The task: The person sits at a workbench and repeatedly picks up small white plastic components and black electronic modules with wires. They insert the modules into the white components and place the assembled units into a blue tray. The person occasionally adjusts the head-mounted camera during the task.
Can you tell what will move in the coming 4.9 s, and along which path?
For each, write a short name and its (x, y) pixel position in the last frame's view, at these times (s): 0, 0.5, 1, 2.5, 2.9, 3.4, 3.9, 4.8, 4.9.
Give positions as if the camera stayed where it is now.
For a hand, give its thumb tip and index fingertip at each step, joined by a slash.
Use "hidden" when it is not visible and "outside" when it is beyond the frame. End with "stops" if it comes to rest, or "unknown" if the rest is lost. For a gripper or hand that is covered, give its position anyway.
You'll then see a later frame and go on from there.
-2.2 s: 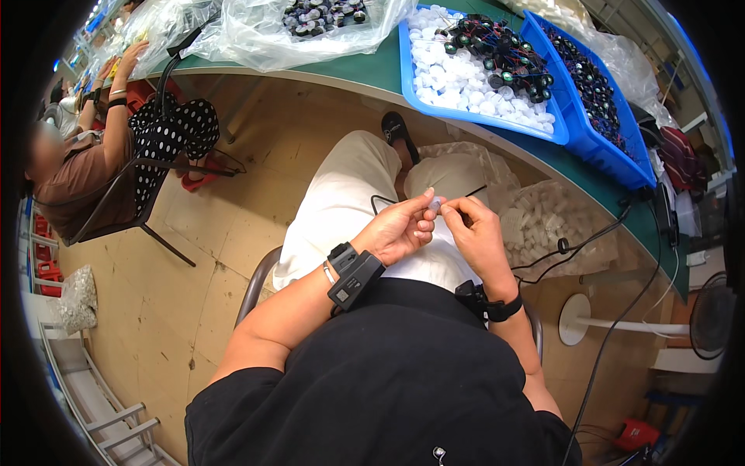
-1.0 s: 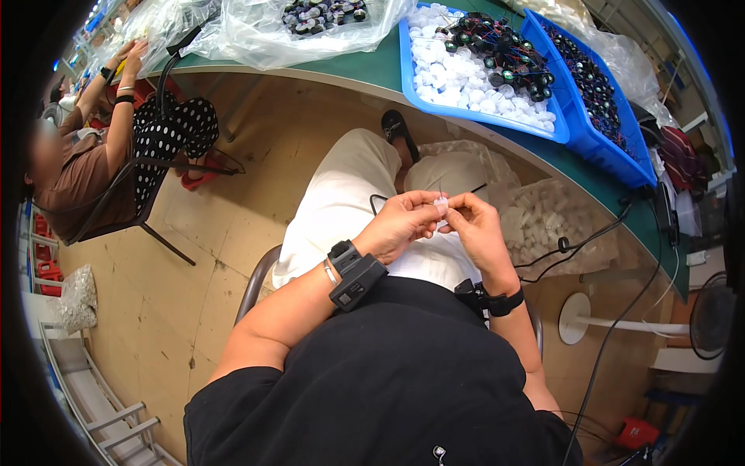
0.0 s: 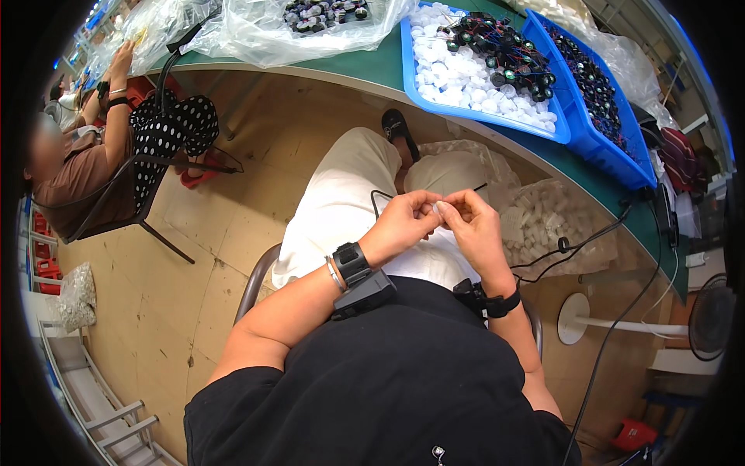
small white plastic cap: (436, 207) (444, 214) (441, 209) (454, 202) stops
right hand: (445, 206)/(443, 206) (455, 197)/(453, 199) (449, 202)/(452, 201) (457, 194)/(455, 201) (456, 193)/(450, 201) (455, 196)/(448, 205) stops

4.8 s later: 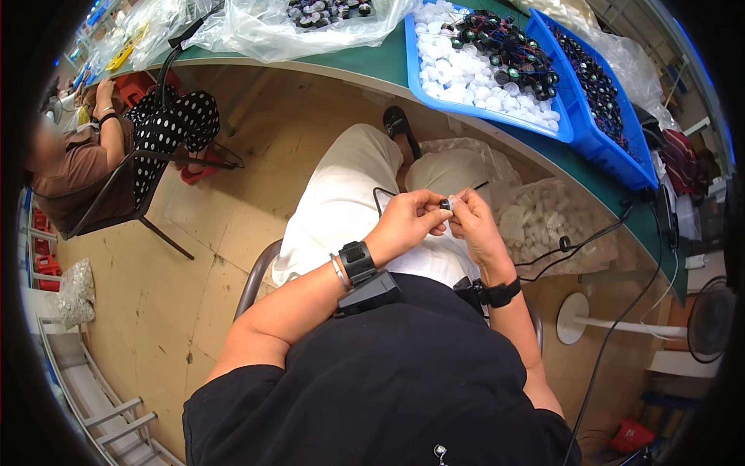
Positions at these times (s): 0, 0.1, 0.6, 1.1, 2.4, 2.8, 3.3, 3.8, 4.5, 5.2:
left hand: (447, 212)/(446, 206) (447, 212)/(446, 206) (438, 188)/(449, 200) (441, 193)/(451, 204) outside outside/(472, 450) outside outside outside outside
right hand: (453, 196)/(452, 204) (453, 195)/(453, 203) (445, 196)/(443, 183) (439, 212)/(450, 201) (471, 239)/(475, 213) outside outside outside outside outside

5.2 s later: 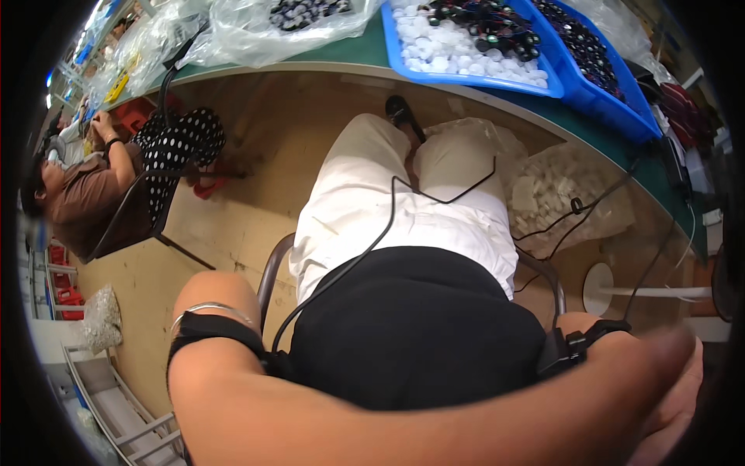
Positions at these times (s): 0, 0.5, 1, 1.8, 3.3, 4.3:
left hand: outside outside/(516, 453) outside/(406, 442) (489, 174)/(510, 135) (453, 65)/(461, 61) (428, 153)/(443, 146)
right hand: outside/(592, 460) outside unknown

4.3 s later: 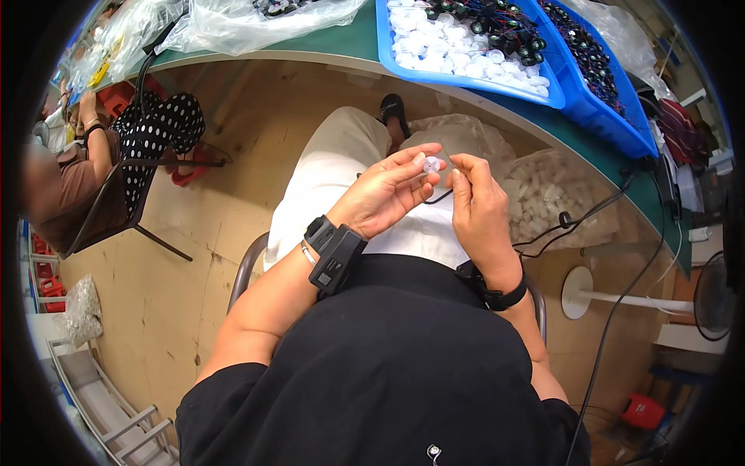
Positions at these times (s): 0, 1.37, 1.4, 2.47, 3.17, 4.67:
left hand: (420, 157)/(437, 151) (415, 153)/(437, 163) (416, 154)/(438, 164) (418, 160)/(441, 168) (425, 165)/(443, 173) (425, 166)/(440, 177)
right hand: (455, 174)/(458, 167) (451, 181)/(456, 182) (450, 180)/(456, 182) (449, 182)/(453, 183) (446, 181)/(450, 180) (444, 186)/(446, 188)

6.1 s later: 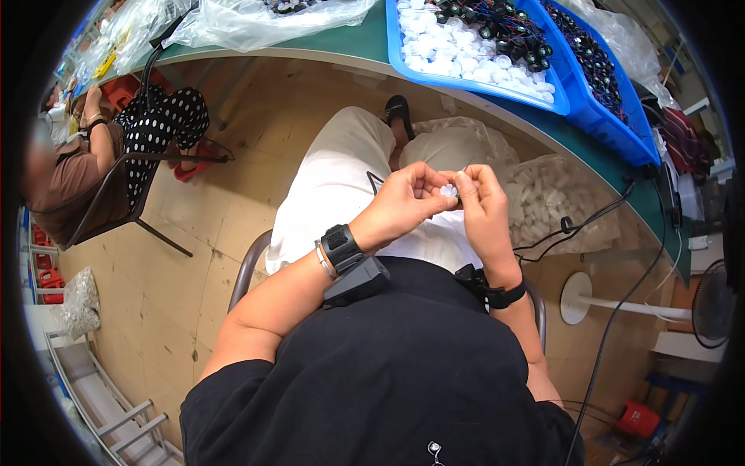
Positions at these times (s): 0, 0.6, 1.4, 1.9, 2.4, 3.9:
small white plastic cap: (448, 191) (449, 185) (458, 180) (457, 179) (457, 178) (454, 185)
left hand: (451, 198)/(443, 188) (438, 171)/(450, 187) (453, 188)/(455, 175) (450, 189)/(453, 174) (447, 188)/(451, 173) (450, 196)/(448, 187)

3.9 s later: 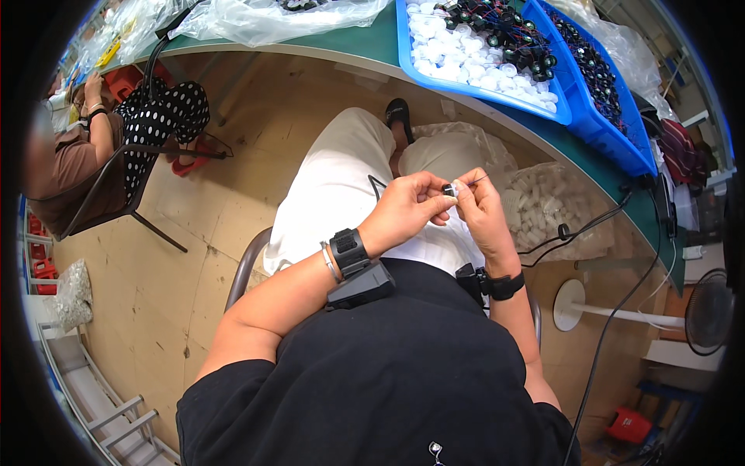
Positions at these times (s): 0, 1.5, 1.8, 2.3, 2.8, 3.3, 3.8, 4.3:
small white plastic cap: (455, 189) (441, 184) (441, 184) (444, 188) (443, 93) hidden hidden hidden
black module with wires: (448, 190) (443, 190) (440, 188) (441, 193) (443, 99) hidden hidden hidden
left hand: (451, 200)/(449, 191) (435, 174)/(452, 186) (434, 169)/(451, 182) (437, 172)/(455, 189) (426, 69)/(452, 100) outside (460, 54)/(460, 43) (462, 62)/(474, 67)
right hand: (457, 183)/(456, 186) (439, 195)/(449, 175) (435, 196)/(447, 175) (436, 199)/(448, 182) (491, 139)/(501, 120) (510, 64)/(509, 68) (512, 37)/(512, 41) (514, 84)/(502, 81)

